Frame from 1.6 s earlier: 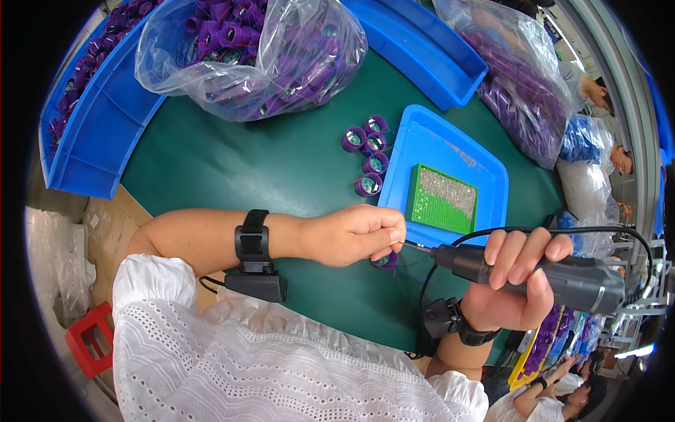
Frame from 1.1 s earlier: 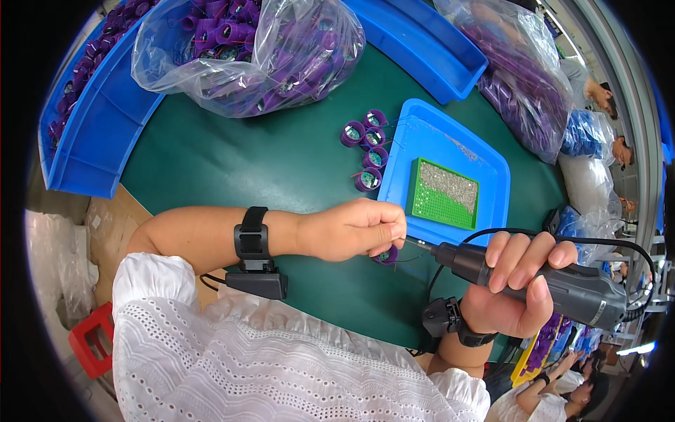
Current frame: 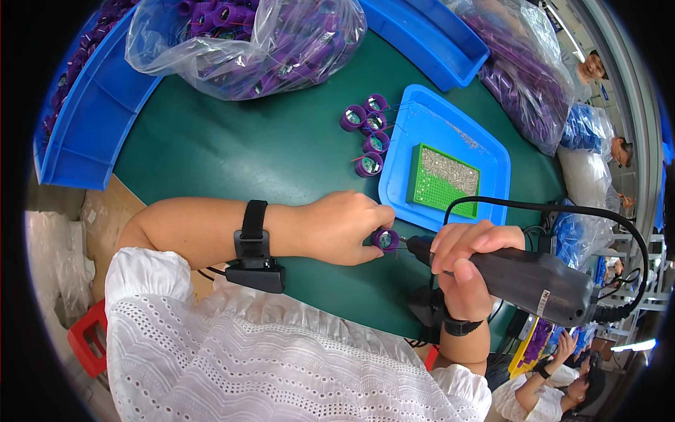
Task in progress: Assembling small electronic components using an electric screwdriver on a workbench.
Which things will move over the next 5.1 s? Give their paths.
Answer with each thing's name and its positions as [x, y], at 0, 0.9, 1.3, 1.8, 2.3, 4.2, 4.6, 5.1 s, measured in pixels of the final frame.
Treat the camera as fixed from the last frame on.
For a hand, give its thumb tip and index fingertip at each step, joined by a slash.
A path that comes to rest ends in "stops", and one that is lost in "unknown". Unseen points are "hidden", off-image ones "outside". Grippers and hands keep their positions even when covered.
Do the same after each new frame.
dark grey electric screwdriver: [508, 274] [504, 255] [505, 249] [576, 307] [562, 279] [534, 209] [533, 209] [535, 204]
purple cylindrical component with wires: [386, 241] [389, 239] [388, 239] outside hidden hidden hidden hidden
purple cylindrical component with wires: [353, 117] [353, 117] [353, 117] [353, 117] [347, 117] [383, 239] stops
left hand: [376, 253]/[382, 229] [378, 250]/[384, 229] [381, 252]/[386, 230] outside [347, 133]/[342, 108] [377, 255]/[379, 231] stops
right hand: [453, 264]/[484, 242] [438, 250]/[466, 233] [445, 244]/[468, 216] [583, 307]/[603, 279] [551, 275]/[569, 243] [494, 189]/[514, 174] [492, 189]/[512, 174] [498, 182]/[517, 166]

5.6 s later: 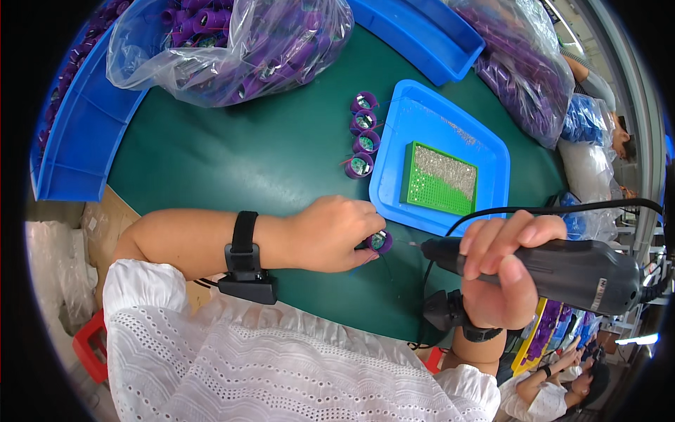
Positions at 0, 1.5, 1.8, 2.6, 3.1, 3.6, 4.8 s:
dark grey electric screwdriver: [538, 268] [534, 268] [539, 277] [538, 286] [535, 285] hidden [502, 272]
left hand: [370, 257]/[377, 231] [374, 241]/[374, 233] [387, 220]/[383, 236] [385, 212]/[387, 229] [384, 213]/[385, 228] [383, 210]/[387, 227] [368, 253]/[374, 229]
right hand: [513, 261]/[537, 226] [513, 263]/[538, 229] [522, 274]/[545, 240] [533, 288]/[561, 252] [532, 283]/[558, 250] unknown

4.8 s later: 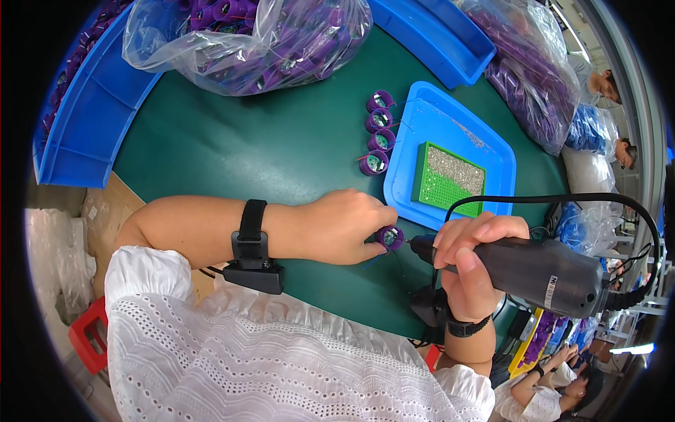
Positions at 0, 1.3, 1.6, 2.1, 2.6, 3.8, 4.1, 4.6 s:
dark grey electric screwdriver: [514, 269] [561, 255] [549, 224] [543, 219] [538, 214] [510, 279] [508, 276] [508, 260]
right hand: [457, 256]/[486, 229] [544, 240]/[566, 207] [518, 200]/[535, 186] [506, 198]/[525, 184] [495, 190]/[518, 175] [456, 265]/[490, 243] [452, 261]/[487, 241] [442, 248]/[474, 234]

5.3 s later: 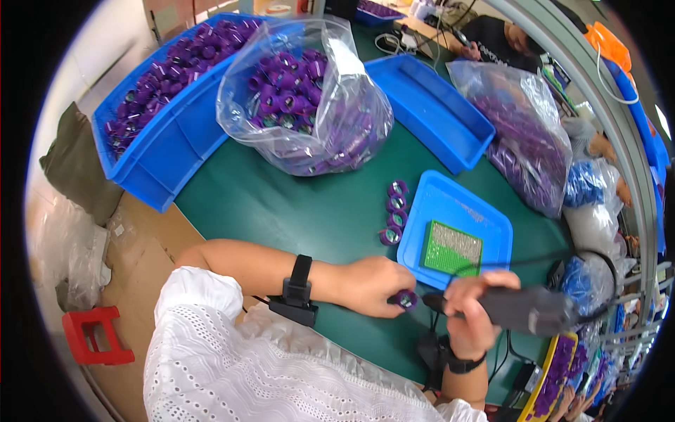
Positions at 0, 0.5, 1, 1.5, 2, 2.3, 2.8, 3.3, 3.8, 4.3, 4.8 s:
dark grey electric screwdriver: [506, 307] [566, 325] [551, 324] [539, 281] [524, 256] [519, 254] [519, 253] [519, 254] [513, 306] [501, 297] [490, 288]
purple cylindrical component with wires: [405, 300] [397, 204] hidden hidden hidden hidden hidden hidden hidden hidden hidden
purple cylindrical component with wires: [390, 235] [390, 235] [390, 235] [378, 277] [404, 291] stops
left hand: [399, 309]/[407, 291] [393, 207]/[403, 188] [361, 244]/[362, 220] [369, 285]/[373, 270] [393, 301]/[393, 289] stops
right hand: [469, 305]/[492, 275] [592, 335]/[608, 303] [560, 322]/[576, 295] [524, 270]/[537, 250] [495, 244]/[508, 231] [491, 244]/[504, 229] [492, 240]/[505, 227] [492, 241]/[505, 226] [493, 309]/[514, 287] unknown

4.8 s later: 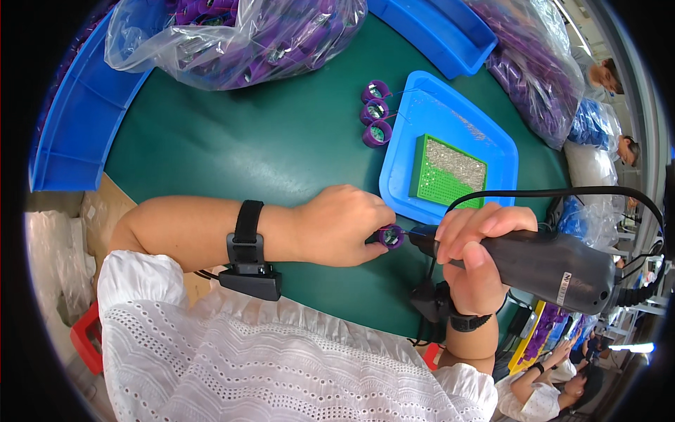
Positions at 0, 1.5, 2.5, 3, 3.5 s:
dark grey electric screwdriver: [519, 261] [545, 299] [550, 212] [547, 218] [558, 232]
left hand: [379, 248]/[380, 229] [380, 251]/[374, 227] [373, 262]/[371, 228] [371, 257]/[374, 230] [371, 254]/[371, 232]
right hand: [468, 252]/[495, 222] [483, 309]/[513, 280] [513, 192]/[532, 177] [504, 194]/[528, 180] [531, 209]/[553, 191]

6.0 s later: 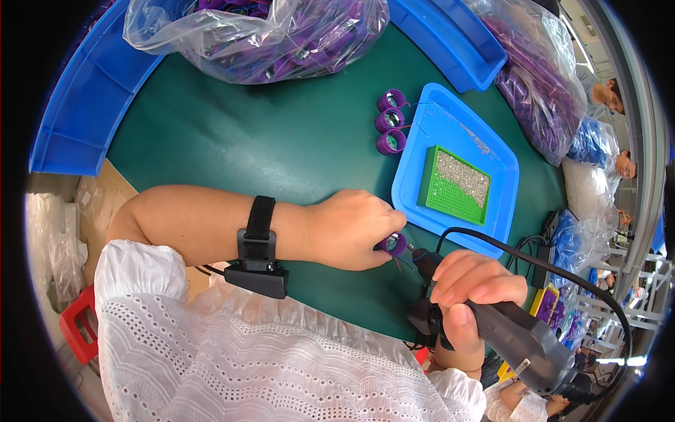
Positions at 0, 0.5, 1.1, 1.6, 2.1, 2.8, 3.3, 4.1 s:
dark grey electric screwdriver: [500, 322] [493, 326] [492, 326] [492, 327] [503, 305] [519, 272] [498, 290] [530, 274]
right hand: [448, 304]/[480, 290] [445, 312]/[474, 296] [444, 310]/[471, 295] [444, 312]/[471, 295] [449, 289]/[480, 277] [458, 264]/[488, 249] [438, 282]/[464, 260] [540, 270]/[548, 259]

